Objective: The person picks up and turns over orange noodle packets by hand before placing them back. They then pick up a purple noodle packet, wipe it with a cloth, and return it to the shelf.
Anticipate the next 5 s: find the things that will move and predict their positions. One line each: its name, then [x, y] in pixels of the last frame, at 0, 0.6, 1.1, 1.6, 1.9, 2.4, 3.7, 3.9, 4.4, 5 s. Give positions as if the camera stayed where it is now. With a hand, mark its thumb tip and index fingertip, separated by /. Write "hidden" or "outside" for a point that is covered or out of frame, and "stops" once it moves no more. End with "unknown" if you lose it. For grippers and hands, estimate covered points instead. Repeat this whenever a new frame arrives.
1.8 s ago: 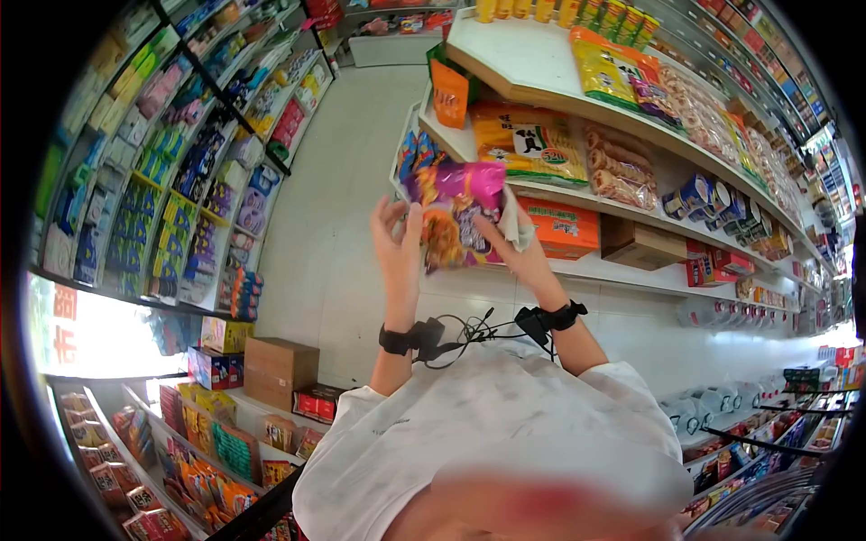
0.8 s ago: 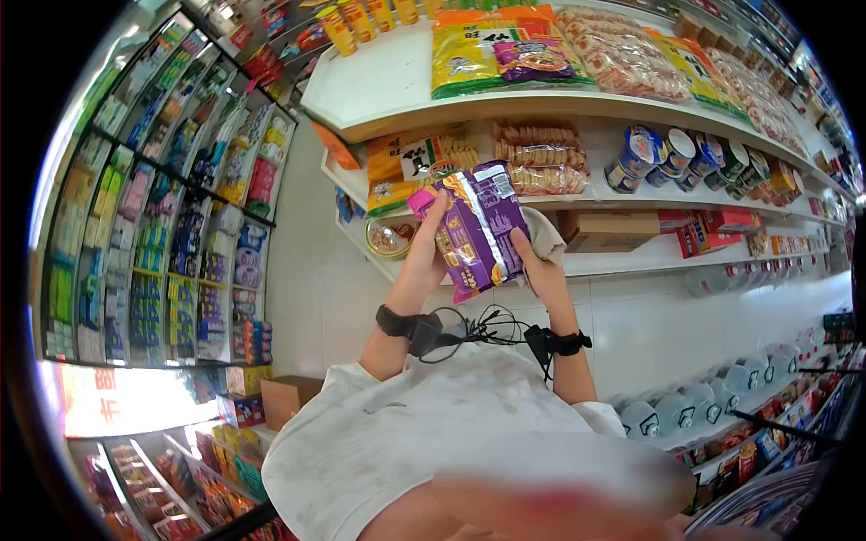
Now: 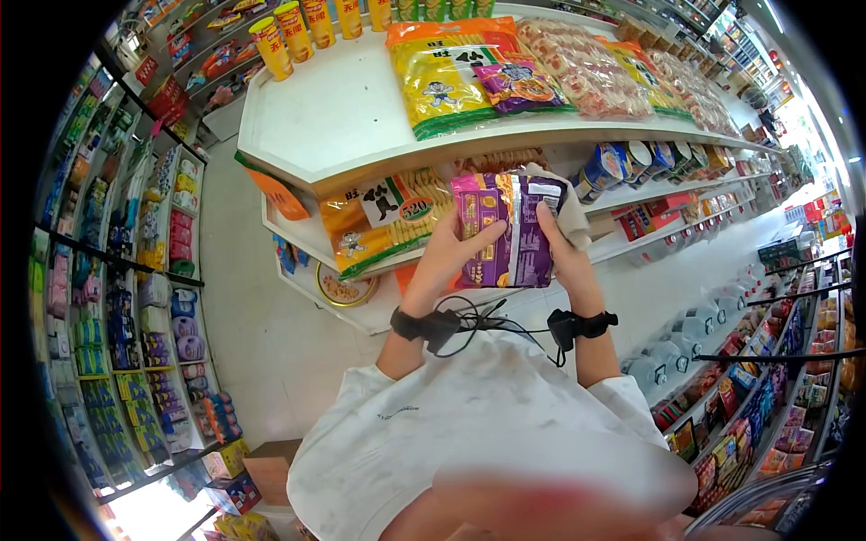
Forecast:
purple noodle packet: [506, 230] [496, 145] [503, 117] [521, 111] [535, 90] [506, 63] stops
light grey cloth: [570, 212] [549, 164] [583, 151] [598, 118] [609, 112] [624, 65] [527, 268] [521, 378] outside outside
left hand: [499, 223]/[487, 203] [510, 138]/[524, 141] [533, 96]/[532, 99] [575, 106]/[556, 100] [579, 89]/[562, 75] [520, 105]/[499, 91] [526, 293]/[510, 293] [521, 401]/[504, 405] outside outside
right hand: [546, 207]/[543, 191] [540, 175]/[549, 129] [601, 151]/[591, 136] [590, 119]/[588, 105] [610, 99]/[598, 93] [621, 63]/[621, 55] [534, 244]/[518, 245] [535, 363]/[495, 360] outside outside

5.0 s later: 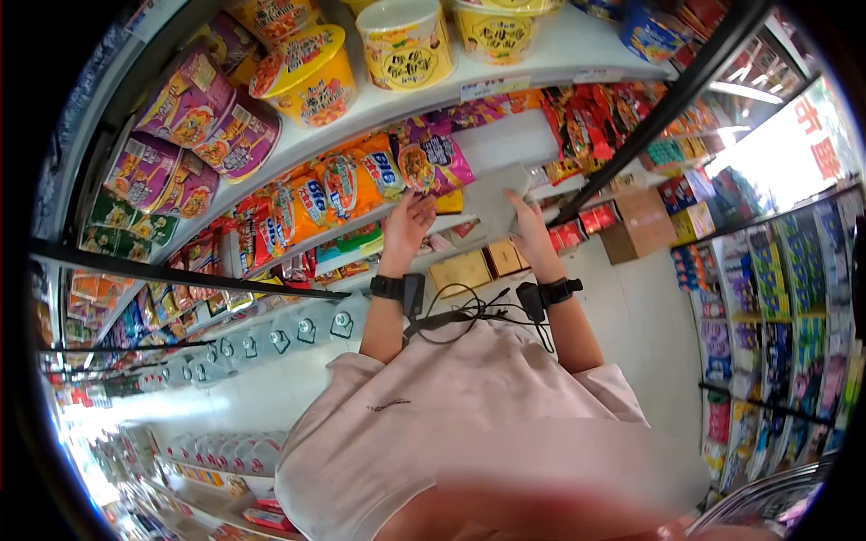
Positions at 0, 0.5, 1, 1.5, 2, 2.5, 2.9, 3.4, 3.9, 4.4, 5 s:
purple noodle packet: [436, 161] [455, 155] [522, 169] [481, 238] [531, 340] [607, 422] [599, 510] [608, 540] [598, 512] [593, 484] outside
light grey cloth: [497, 200] [510, 187] [526, 226] [544, 274] [602, 356] [603, 464] [611, 519] outside [611, 540] [583, 521] outside
left hand: [409, 191]/[420, 195] [433, 175]/[431, 176] [489, 183]/[481, 190] [456, 208]/[461, 202] [537, 341]/[550, 322] [608, 437]/[623, 419] [607, 518]/[617, 502] outside/[632, 522] [616, 510]/[618, 513] [621, 457]/[621, 463] outside
right hand: [509, 192]/[505, 187] [524, 178]/[515, 173] [555, 187]/[541, 180] [544, 271]/[546, 263] [596, 355]/[597, 345] [598, 459]/[636, 461] [623, 522]/[616, 501] outside [591, 530]/[624, 537] [580, 521]/[596, 509] outside

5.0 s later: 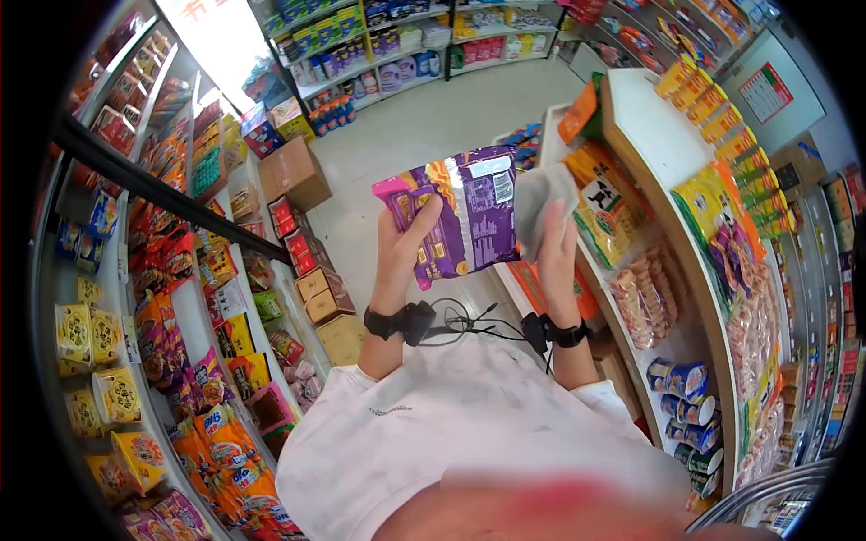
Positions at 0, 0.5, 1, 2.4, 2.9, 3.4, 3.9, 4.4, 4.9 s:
purple noodle packet: [453, 214] [607, 259] [631, 240] [454, 203] [612, 176] [703, 204] stops
light grey cloth: [543, 203] [684, 262] [671, 260] [495, 197] [668, 200] [738, 252] [707, 211] [430, 198] [237, 328]
left hand: [438, 201]/[441, 192] [627, 252]/[619, 235] [636, 238]/[616, 204] [366, 187]/[403, 198] [621, 200]/[611, 180] [709, 209]/[703, 198] [641, 162]/[637, 151] [276, 266]/[287, 257] [236, 389]/[239, 381]
right hand: [542, 209]/[532, 198] [680, 260]/[676, 247] [656, 256]/[655, 246] [481, 211]/[487, 205] [656, 200]/[655, 195] [724, 241]/[743, 243] [701, 206]/[708, 203] [430, 191]/[436, 184] [227, 326]/[237, 325]

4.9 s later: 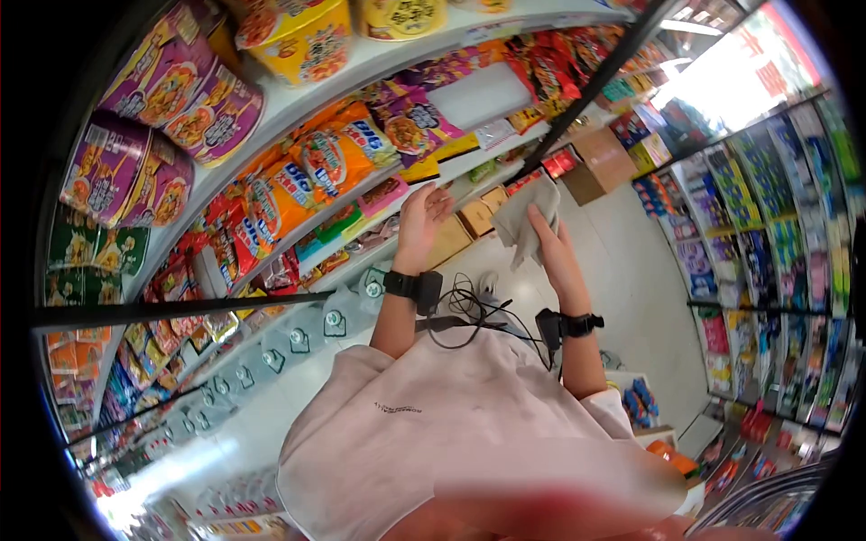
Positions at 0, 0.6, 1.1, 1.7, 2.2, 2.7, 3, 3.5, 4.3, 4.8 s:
purple noodle packet: [415, 126] [415, 126] [481, 94] [476, 127] [511, 188] [660, 306] [668, 350] [673, 407] [691, 419] [684, 394]
light grey cloth: [528, 216] [475, 152] [527, 114] [539, 134] [584, 224] [675, 342] [653, 379] [672, 431] [695, 455] [694, 434]
left hand: [428, 186]/[436, 186] [423, 147]/[425, 150] [503, 124]/[499, 123] [456, 125]/[457, 120] [478, 174]/[484, 166] [626, 288]/[622, 271] [659, 359]/[664, 326] [692, 412]/[687, 402] [684, 421]/[705, 391] [695, 364]/[692, 356]
right hand: [535, 208]/[526, 211] [482, 129]/[469, 140] [527, 84]/[511, 84] [525, 133]/[517, 127] [570, 212]/[574, 203] [654, 341]/[673, 325] [628, 395]/[662, 374] [670, 429]/[667, 416] [696, 454]/[692, 434] [697, 414]/[704, 405]

